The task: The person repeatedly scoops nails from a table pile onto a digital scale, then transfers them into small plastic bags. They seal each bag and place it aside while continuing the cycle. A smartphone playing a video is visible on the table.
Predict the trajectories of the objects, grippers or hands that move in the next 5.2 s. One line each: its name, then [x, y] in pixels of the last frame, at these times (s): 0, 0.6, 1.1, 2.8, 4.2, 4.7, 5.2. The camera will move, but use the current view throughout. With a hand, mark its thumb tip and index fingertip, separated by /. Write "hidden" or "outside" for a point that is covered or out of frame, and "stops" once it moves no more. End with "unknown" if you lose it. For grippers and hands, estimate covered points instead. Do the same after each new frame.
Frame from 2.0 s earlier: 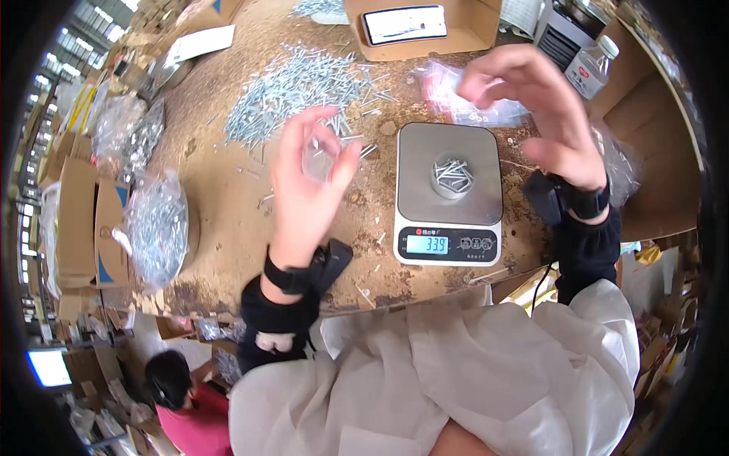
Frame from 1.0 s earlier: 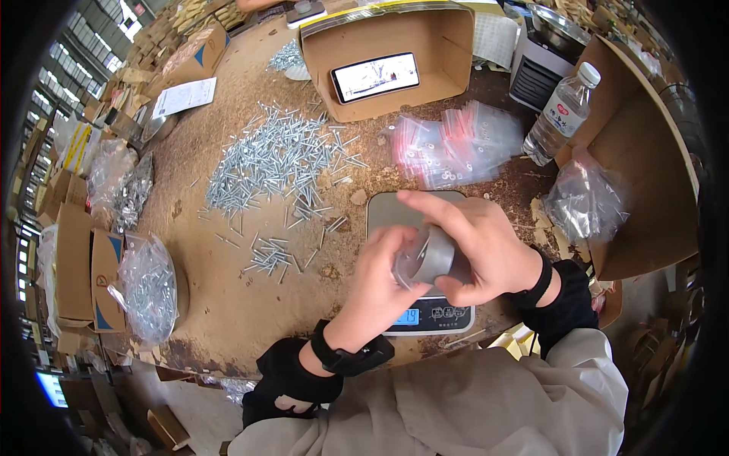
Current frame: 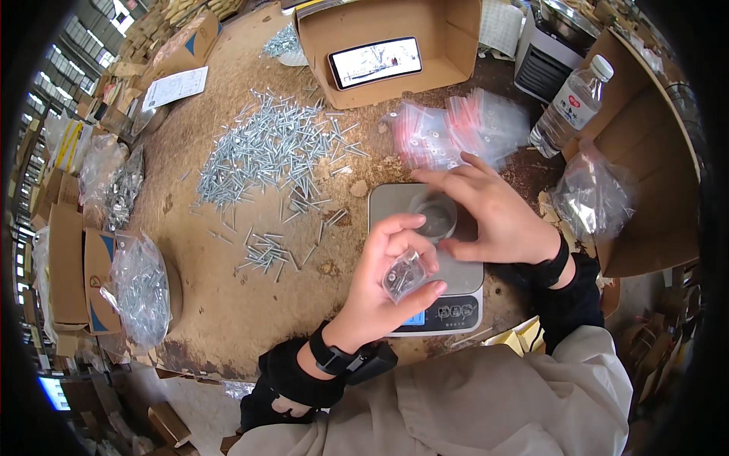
small clear plastic cup: [433, 214] [430, 221] [430, 221] [430, 221] [428, 224] [420, 239] [421, 246]
small clear zip bag: [404, 276] [418, 303] [440, 315] hidden hidden hidden hidden
bunch of silver nails: [403, 279] [416, 313] hidden hidden hidden hidden hidden
bunch of silver nails: hidden hidden hidden hidden hidden [316, 189] [422, 244]
left hand: [444, 289]/[421, 215] [431, 338]/[395, 219] [423, 328]/[419, 313] [197, 257]/[180, 240] [301, 196]/[293, 186] [329, 198]/[319, 183] [422, 255]/[419, 230]
right hand: [451, 239]/[422, 171] [439, 303]/[450, 290] [454, 315]/[459, 299] [462, 253]/[469, 242] [438, 254]/[417, 197] [433, 266]/[413, 203] [427, 274]/[414, 212]

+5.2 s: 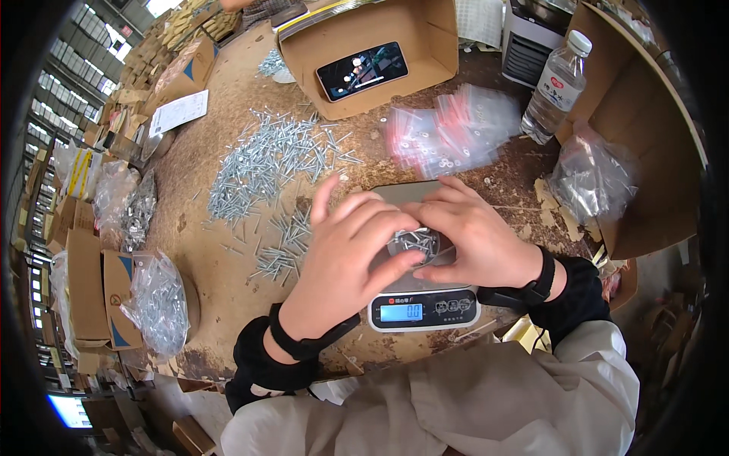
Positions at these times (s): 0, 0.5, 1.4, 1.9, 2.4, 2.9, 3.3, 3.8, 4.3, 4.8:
small clear zip bag: hidden hidden hidden hidden [484, 113] [416, 250] [406, 285] [400, 294] [395, 301] [379, 336]
left hand: [413, 252]/[407, 227] [290, 223]/[284, 217] [284, 212]/[260, 190] [282, 217]/[259, 194] [296, 219]/[284, 203] [402, 322]/[393, 264] [406, 319]/[404, 310] [404, 340]/[403, 345] [370, 312]/[377, 310] [405, 334]/[396, 286]
right hand: [424, 271]/[404, 212] [463, 199]/[455, 169] [448, 220]/[452, 155] [485, 126]/[488, 118] [489, 124]/[497, 123] [448, 260]/[450, 260] [427, 299]/[419, 297] [418, 336]/[404, 325] [412, 337]/[397, 323] [415, 332]/[408, 329]

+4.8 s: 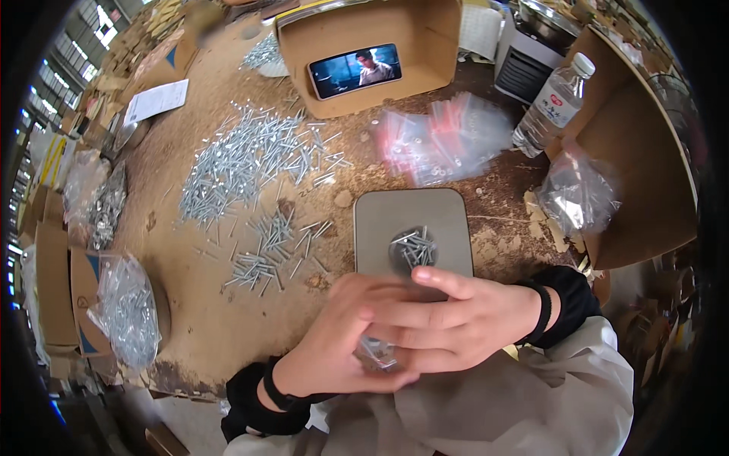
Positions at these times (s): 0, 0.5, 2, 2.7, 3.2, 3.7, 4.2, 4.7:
small clear plastic cup: [412, 251] [410, 247] [447, 174] [444, 229] stops
small clear zip bag: [377, 352] [337, 278] [366, 248] [372, 253] [391, 315] [410, 301] [425, 323] [417, 302]
bunch of silver nails: [413, 249] [412, 248] [401, 266] [397, 269] hidden hidden hidden hidden
left hand: [403, 348]/[396, 299] [350, 282]/[347, 256] [344, 238]/[311, 169] [341, 237]/[326, 252] [399, 322]/[388, 321] [396, 309]/[393, 299] [425, 338]/[425, 333] [367, 314]/[365, 311]
right hand: [415, 346]/[407, 343] [428, 274]/[379, 197] [451, 211]/[447, 110] [451, 256]/[432, 206] [432, 322]/[432, 294] [456, 317]/[464, 303] [431, 336]/[435, 328] [452, 319]/[456, 309]

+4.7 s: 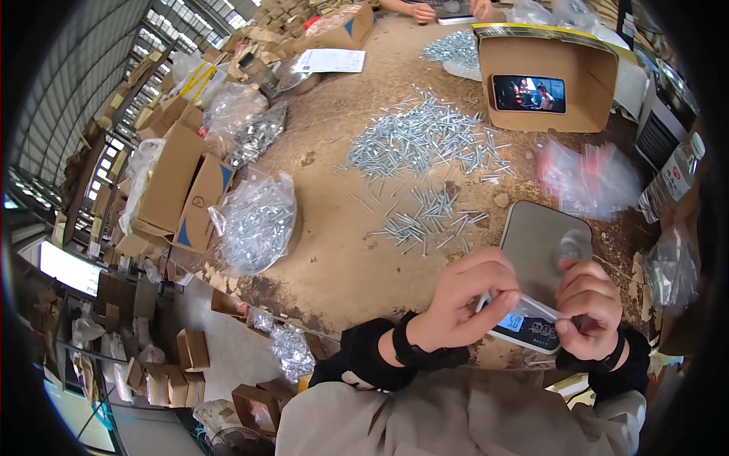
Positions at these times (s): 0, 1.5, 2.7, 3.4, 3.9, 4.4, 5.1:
small clear plastic cup: [573, 246] [565, 253] [459, 198] [483, 220] [488, 236] [530, 243] [530, 243]
small clear zip bag: [529, 308] hidden [307, 173] stops
bunch of silver nails: hidden [428, 206] [448, 198] [474, 217] [480, 235] [529, 243] [529, 243]
left hand: [504, 289]/[502, 286] [436, 228]/[426, 196] [447, 203]/[441, 171] [470, 220]/[470, 209] [451, 221]/[454, 217] [411, 180]/[415, 177] [407, 187]/[409, 184]
right hand: [555, 324]/[562, 317] [556, 285]/[561, 206] [460, 223]/[445, 181] [479, 251]/[475, 199] [490, 268]/[476, 217] [592, 187]/[586, 155] [609, 186]/[606, 169]

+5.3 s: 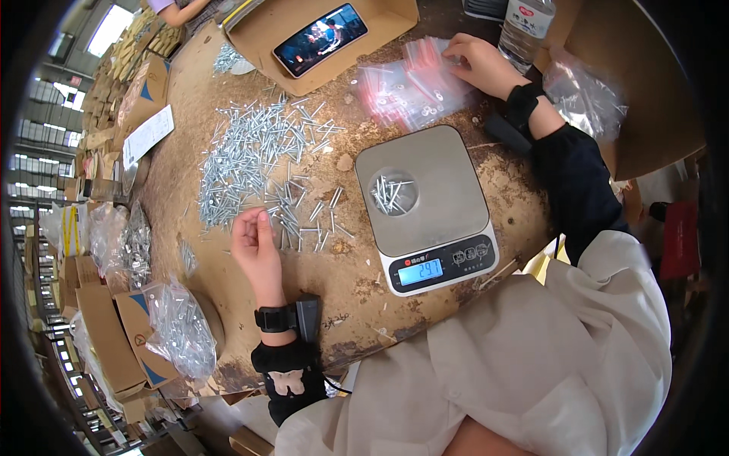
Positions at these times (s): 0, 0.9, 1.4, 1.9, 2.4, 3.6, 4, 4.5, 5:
small clear zip bag: hidden [449, 68] [418, 262] [430, 252] [440, 244] hidden [403, 258] [372, 244] [373, 250]
left hand: [261, 213]/[261, 208] [333, 197]/[327, 185] [415, 266]/[398, 247] [449, 298]/[430, 272] [437, 236]/[440, 255] [474, 235]/[461, 198] [443, 281]/[432, 222] [408, 270]/[397, 230] [409, 273]/[398, 232]
right hand: [454, 68]/[447, 57] [454, 55]/[455, 51] [427, 251]/[422, 237] [434, 269]/[420, 277] [458, 216]/[469, 207] [487, 190]/[486, 172] [447, 276]/[433, 254] [166, 254]/[112, 184] [149, 295]/[109, 209]

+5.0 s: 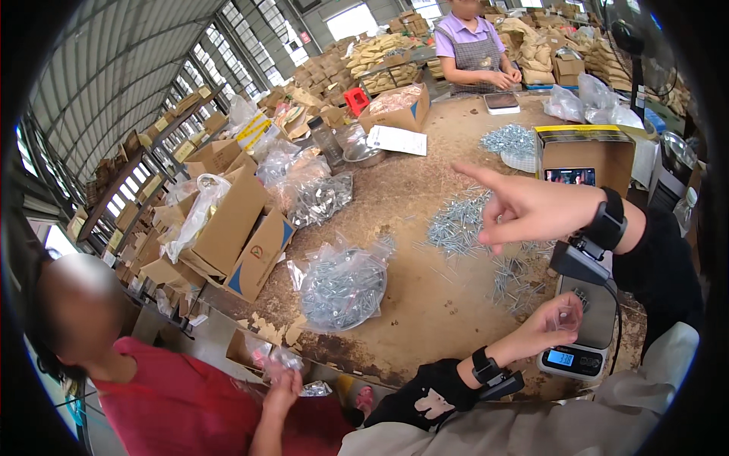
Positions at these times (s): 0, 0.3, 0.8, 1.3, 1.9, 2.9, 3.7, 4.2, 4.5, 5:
small clear plastic cup: [578, 300] [578, 300] [578, 300] [578, 300] [578, 300] [587, 347] [581, 305] stops
small clear zip bag: [563, 319] [566, 320] [553, 325] [547, 304] [527, 294] [568, 359] [558, 339] [574, 354] [579, 350] [578, 361]
bunch of silver nails: [579, 300] [579, 300] [579, 300] [579, 300] [579, 300] [573, 351] [554, 344] hidden hidden hidden
left hand: [575, 339]/[578, 316] [577, 343]/[581, 319] [566, 344]/[573, 321] [558, 322]/[561, 293] [543, 303]/[538, 281] [580, 373]/[586, 338] [569, 354]/[576, 319] [567, 360]/[579, 336] [563, 353]/[565, 348] [568, 366]/[572, 356]
right hand: [480, 239]/[461, 170] [511, 244]/[486, 169] [529, 247]/[501, 167] [615, 296]/[610, 229] [593, 323]/[594, 260] [568, 377]/[579, 316] [581, 327]/[585, 288] [590, 360]/[591, 357] [593, 353]/[596, 351] [579, 364]/[582, 359]

